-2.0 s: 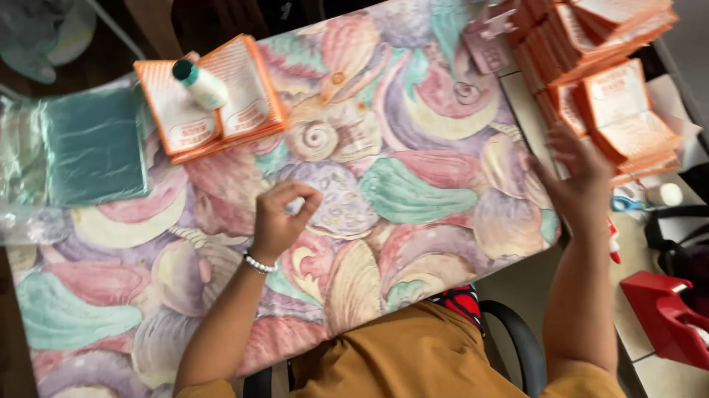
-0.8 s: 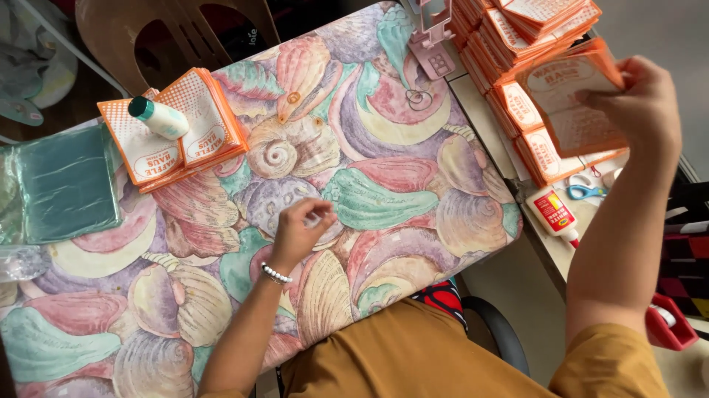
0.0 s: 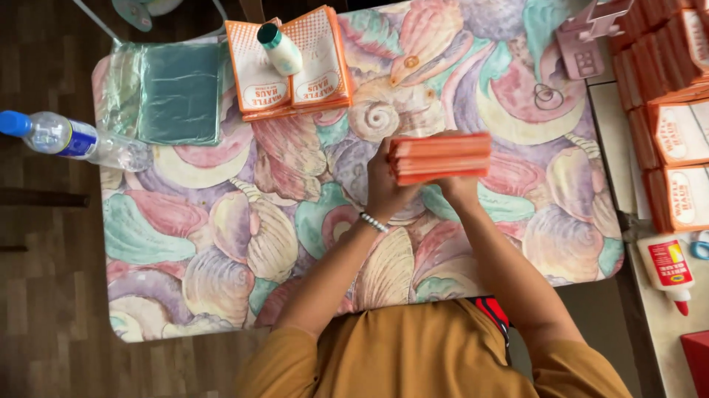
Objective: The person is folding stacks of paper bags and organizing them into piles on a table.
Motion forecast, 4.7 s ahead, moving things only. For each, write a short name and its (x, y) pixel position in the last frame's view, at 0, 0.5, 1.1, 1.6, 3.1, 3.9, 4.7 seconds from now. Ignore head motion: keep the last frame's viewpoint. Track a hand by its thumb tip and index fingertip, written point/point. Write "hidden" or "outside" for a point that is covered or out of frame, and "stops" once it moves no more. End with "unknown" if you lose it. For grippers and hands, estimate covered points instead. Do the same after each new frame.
rubber-banded bundle of orange paper bags: (440, 157) (445, 143) (403, 195) (409, 190) (400, 170) (410, 180) (422, 191)
left hand: (431, 172)/(412, 144) (412, 179)/(407, 166) (357, 193)/(371, 160) (357, 177)/(371, 188) (385, 212)/(372, 194) (384, 228)/(378, 199) (402, 249)/(405, 228)
right hand: (433, 172)/(436, 155) (435, 180)/(470, 124) (429, 213)/(440, 151) (429, 197)/(437, 179) (389, 217)/(400, 189) (424, 217)/(429, 208) (407, 248)/(421, 218)

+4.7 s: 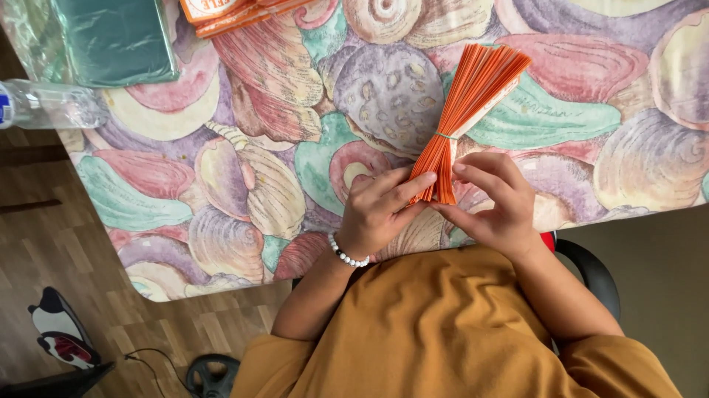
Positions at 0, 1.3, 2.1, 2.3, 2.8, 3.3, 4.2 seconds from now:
right hand: (436, 197)/(455, 160) (470, 190)/(465, 181) (486, 191)/(454, 197) (482, 190)/(456, 193) (444, 204)/(456, 183) (440, 197)/(453, 177) (437, 202)/(462, 174)

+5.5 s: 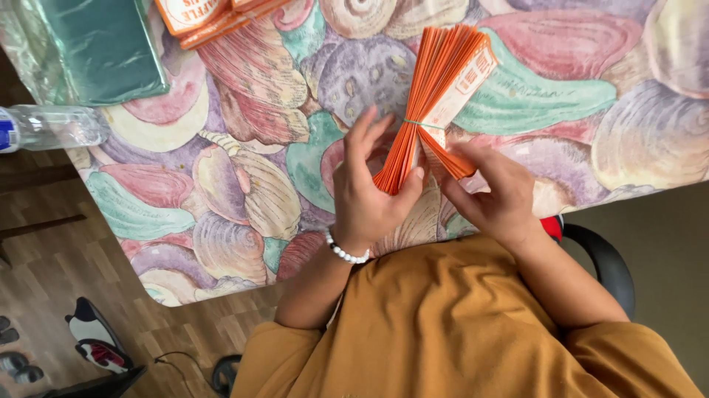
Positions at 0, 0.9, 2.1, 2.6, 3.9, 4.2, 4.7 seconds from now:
rubber-banded bundle of orange paper bags: (428, 111) (418, 128) (400, 117) (399, 114) (327, 40) (325, 27) (319, 29)
loose fanned bunch of orange paper bags: hidden (681, 46) (515, 66) stops
left hand: (418, 168)/(369, 109) (363, 144)/(387, 123) (339, 124)/(346, 114) (334, 132)/(330, 115) (287, 60)/(237, 39) (280, 58)/(222, 29) (337, 77)/(311, 26)
right hand: (444, 170)/(451, 146) (699, 106)/(706, 108) (448, 117)/(463, 78) (446, 120)/(454, 84) (377, 11)/outside outside (484, 30)/outside

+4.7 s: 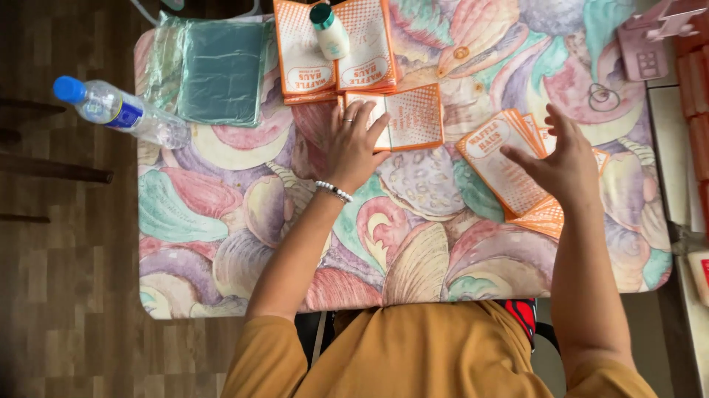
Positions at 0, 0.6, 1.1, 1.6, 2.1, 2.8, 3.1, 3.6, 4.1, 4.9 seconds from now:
rubber-banded bundle of orange paper bags: (393, 119) (393, 119) (396, 117) (397, 127) (436, 158) (462, 41) (456, 33) stops
loose fanned bunch of orange paper bags: (523, 171) (523, 171) (528, 174) (536, 192) (572, 199) (576, 197) (573, 196) (562, 195) stops
left hand: (390, 154)/(387, 116) (407, 158)/(394, 134) (396, 170)/(414, 95) (404, 170)/(442, 91) (439, 204)/(505, 142) (436, 71)/(508, 87) (432, 78)/(506, 62) (283, 104)/(282, 77) (249, 109)/(249, 112) (231, 91)/(232, 91)
right hand: (505, 149)/(550, 107) (539, 158)/(610, 146) (518, 171)/(601, 141) (546, 192)/(573, 147) (583, 203)/(595, 156) (589, 203)/(596, 164) (590, 203)/(595, 167) (579, 197)/(620, 154) (559, 186)/(616, 155) (415, 100)/(443, 72)

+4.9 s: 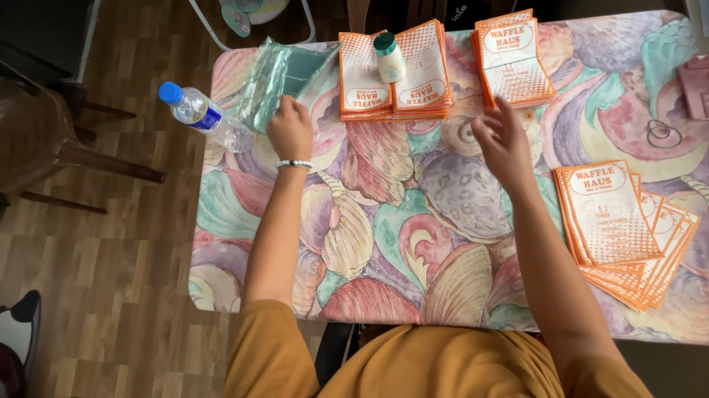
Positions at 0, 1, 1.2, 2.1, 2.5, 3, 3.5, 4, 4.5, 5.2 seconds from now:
stack of orange Waffle Haus paper bags: (421, 69) (415, 72) (416, 70) (414, 61) (418, 69) (416, 68) (414, 73) (402, 76) (407, 77) (409, 77)
stack of orange Waffle Haus paper bags: (364, 76) (356, 74) (357, 73) (357, 80) (358, 85) (361, 83) (361, 83) (350, 87) stops
left hand: (297, 106)/(298, 107) (361, 121)/(358, 92) (364, 121)/(360, 92) (364, 19)/(360, 35) (370, 31)/(362, 51) (365, 39)/(367, 49) (369, 47)/(371, 48) (359, 50)/(362, 49) (358, 66)/(361, 51) (351, 55)/(359, 50)
right hand: (472, 124)/(500, 100) (426, 71)/(451, 49) (424, 66)/(454, 59) (372, 122)/(373, 89) (375, 109)/(372, 97) (442, 45)/(446, 56) (428, 76)/(441, 81) (420, 83)/(430, 77) (413, 81)/(437, 86) (412, 70)/(445, 67)

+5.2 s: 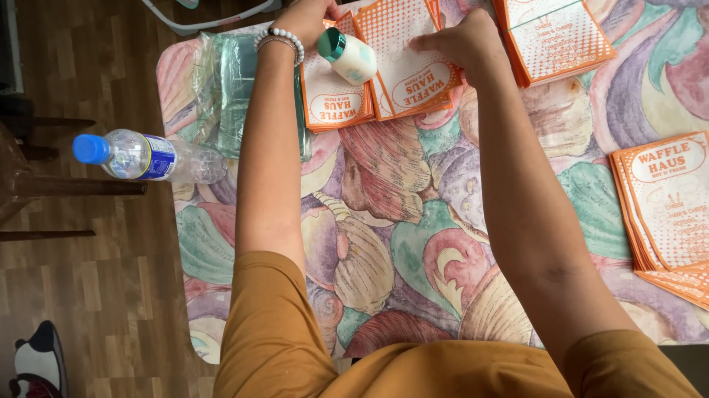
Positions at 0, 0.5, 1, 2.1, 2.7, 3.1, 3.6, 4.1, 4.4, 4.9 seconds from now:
loose fanned bunch of orange paper bags: (668, 216) (668, 216) (668, 216) (668, 216) (668, 216) (668, 216) (668, 216) (685, 212) (708, 213) outside
small white bottle with green cap: (348, 56) (348, 56) (382, 47) (361, 49) (345, 51) stops
stack of orange Waffle Haus paper bags: (408, 55) (400, 56) (406, 52) (403, 51) (386, 53) stops
left hand: (327, 30)/(336, 21) (320, 6)/(321, 12) (376, 66)/(371, 18) (377, 73)/(349, 38) (361, 76)/(334, 42) (363, 76)/(328, 28) (354, 99)/(335, 83) (658, 205)/(603, 163) (701, 226)/(639, 170) (705, 232)/(634, 168)
right hand: (411, 44)/(453, 32) (409, 72)/(426, 23) (398, 79)/(422, 35) (406, 44)/(437, 39) (389, 49)/(416, 55) (401, 43)/(442, 17) (703, 192)/outside (693, 216)/outside outside outside

